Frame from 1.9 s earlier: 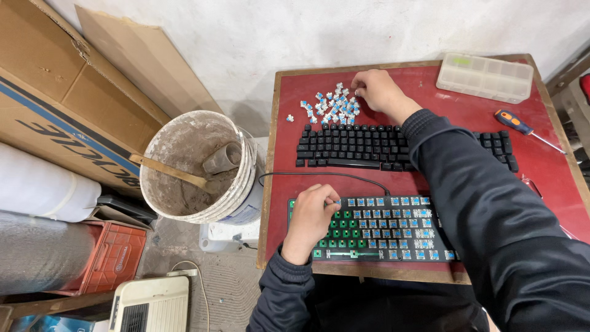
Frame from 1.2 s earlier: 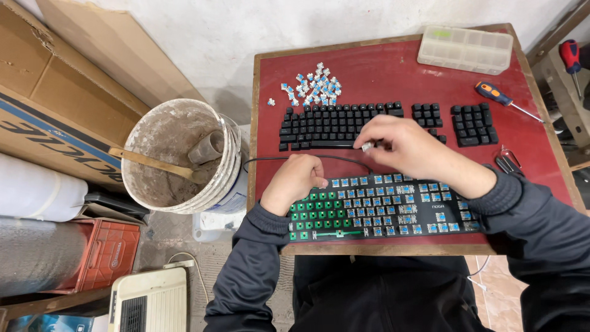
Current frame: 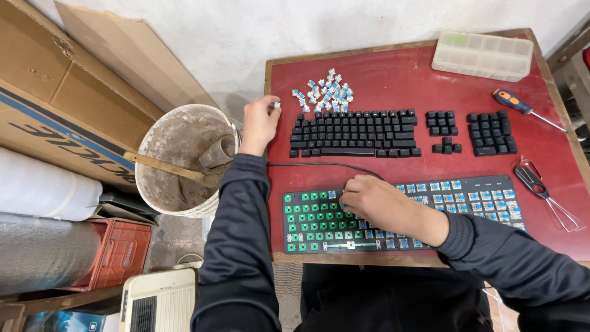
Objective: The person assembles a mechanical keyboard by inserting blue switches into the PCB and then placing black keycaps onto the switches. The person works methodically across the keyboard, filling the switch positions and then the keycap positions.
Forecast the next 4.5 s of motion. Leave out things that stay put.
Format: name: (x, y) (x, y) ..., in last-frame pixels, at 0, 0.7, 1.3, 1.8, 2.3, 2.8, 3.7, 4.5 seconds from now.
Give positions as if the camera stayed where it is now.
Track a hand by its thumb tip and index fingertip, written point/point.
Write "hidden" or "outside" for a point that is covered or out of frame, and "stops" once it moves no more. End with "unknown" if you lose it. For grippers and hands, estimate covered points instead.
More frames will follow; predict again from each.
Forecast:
blue and white keyboard switch: (276, 105) hidden hidden hidden hidden hidden (334, 211) hidden
left hand: (278, 109)/(279, 100) (319, 198)/(324, 188) (333, 200)/(333, 196) (331, 200)/(334, 196) (329, 197)/(329, 189) (323, 200)/(327, 188) (341, 217)/(339, 205) (335, 216)/(337, 211)
right hand: (344, 209)/(351, 206) (350, 207)/(345, 206) (353, 206)/(350, 210) (358, 204)/(345, 196) (362, 193)/(342, 196) (364, 208)/(346, 203) (374, 200)/(360, 187) (372, 201)/(362, 191)

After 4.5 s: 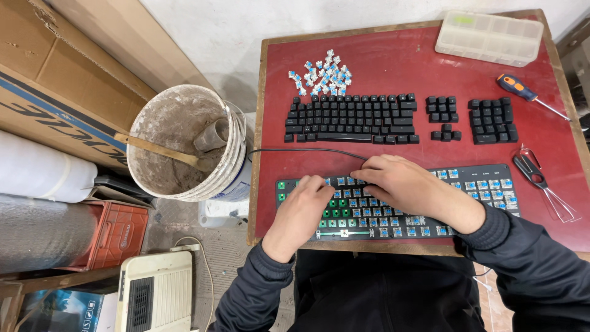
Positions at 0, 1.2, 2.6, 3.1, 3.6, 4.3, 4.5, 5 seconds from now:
blue and white keyboard switch: (292, 75) (292, 75) (292, 75) (294, 73) (289, 69) (329, 196) (330, 197) hidden
left hand: (326, 201)/(329, 197) (331, 200)/(331, 194) (295, 87)/(286, 73) (290, 69)/(295, 65) (288, 72)/(290, 67) (325, 202)/(329, 193) stops
right hand: (365, 187)/(355, 177) (352, 74)/(353, 74) (345, 201)/(342, 197) (342, 201)/(346, 202) stops

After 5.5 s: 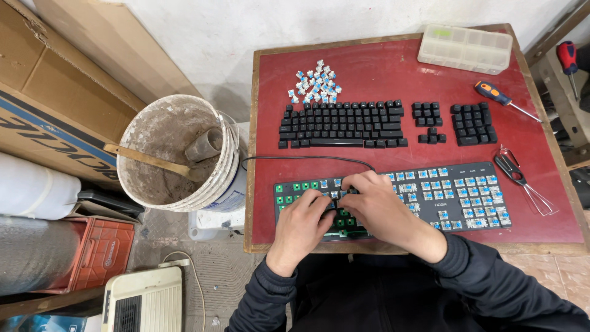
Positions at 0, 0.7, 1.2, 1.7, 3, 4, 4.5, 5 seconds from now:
left hand: (329, 211)/(329, 203) (328, 213)/(333, 206) (323, 215)/(322, 203) (320, 210)/(319, 204) (312, 215)/(323, 203) (332, 217)/(324, 207) (302, 122)/(301, 119) (287, 86)/(290, 84)
right hand: (346, 205)/(347, 207) (355, 196)/(351, 196) (356, 195)/(351, 196) (356, 196)/(352, 197) (355, 201)/(348, 199) (356, 198)/(352, 200) (361, 85)/(362, 80) (341, 82)/(339, 78)

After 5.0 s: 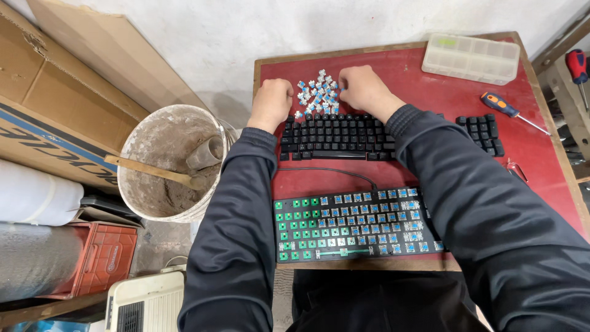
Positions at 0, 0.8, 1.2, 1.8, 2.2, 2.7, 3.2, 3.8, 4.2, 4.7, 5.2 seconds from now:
blue and white keyboard switch: hidden (303, 87) (303, 87) (303, 87) (303, 87) (303, 87) (303, 87) (303, 87) (303, 87) (297, 78) (341, 218)
left hand: (290, 97)/(292, 95) (335, 239)/(339, 236) (333, 240)/(337, 234) (333, 240)/(339, 236) (338, 240)/(340, 235) (341, 239)/(343, 235) (335, 241)/(346, 237) (336, 251)/(340, 237) (292, 84)/(301, 76) (297, 81)/(299, 76) (342, 222)/(343, 209)
right hand: (345, 93)/(343, 89) (350, 233)/(346, 230) (348, 236)/(348, 233) (351, 239)/(347, 237) (367, 239)/(360, 232) (376, 234)/(367, 227) (376, 236)/(368, 228) (386, 235)/(374, 224) (350, 79)/(344, 78) (343, 77)/(342, 83) (344, 84)/(339, 81)

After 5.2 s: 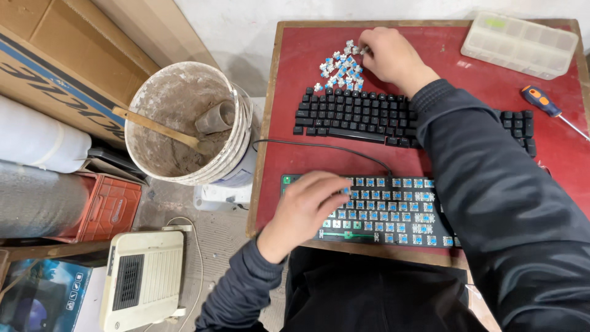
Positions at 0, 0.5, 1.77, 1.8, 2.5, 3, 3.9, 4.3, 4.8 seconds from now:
blue and white keyboard switch: (347, 192) (340, 224) hidden hidden hidden hidden hidden hidden hidden
blue and white keyboard switch: (363, 51) (369, 216) (356, 224) (356, 225) hidden hidden hidden hidden hidden
blue and white keyboard switch: hidden hidden hidden hidden hidden hidden (318, 57) (307, 106) (315, 206)
blue and white keyboard switch: hidden hidden hidden hidden hidden hidden (343, 40) (356, 46) (339, 218)
left hand: (347, 195)/(349, 183) (350, 228)/(341, 222) (348, 225)/(346, 222) (348, 225)/(346, 223) (333, 238)/(343, 218) (332, 237)/(341, 224) (313, 57)/(310, 62) (306, 109)/(309, 108) (317, 211)/(319, 202)
right hand: (367, 53)/(362, 49) (372, 221)/(365, 214) (361, 228)/(357, 221) (360, 227)/(356, 220) (358, 225)/(355, 222) (361, 235)/(358, 230) (343, 37)/(346, 41) (358, 45)/(351, 40) (341, 221)/(338, 212)

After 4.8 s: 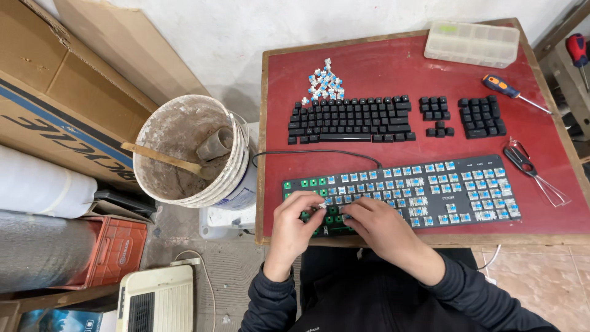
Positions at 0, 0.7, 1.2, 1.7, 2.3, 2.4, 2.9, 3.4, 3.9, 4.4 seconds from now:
left hand: (324, 211)/(324, 201) (324, 224)/(329, 220) (329, 223)/(331, 221) (331, 224)/(333, 221) (341, 241)/(332, 223) (336, 244)/(330, 227) (338, 231)/(331, 223) (339, 222)/(339, 219) (342, 227)/(337, 216) (345, 223)/(341, 220)
right hand: (348, 219)/(344, 211) (337, 220)/(338, 220) (343, 230)/(342, 219) (367, 227)/(356, 218) (376, 228)/(362, 228) (384, 217)/(371, 211) (354, 216)/(348, 210) (355, 217)/(352, 215) (400, 193)/(394, 186) (514, 156)/(524, 155)

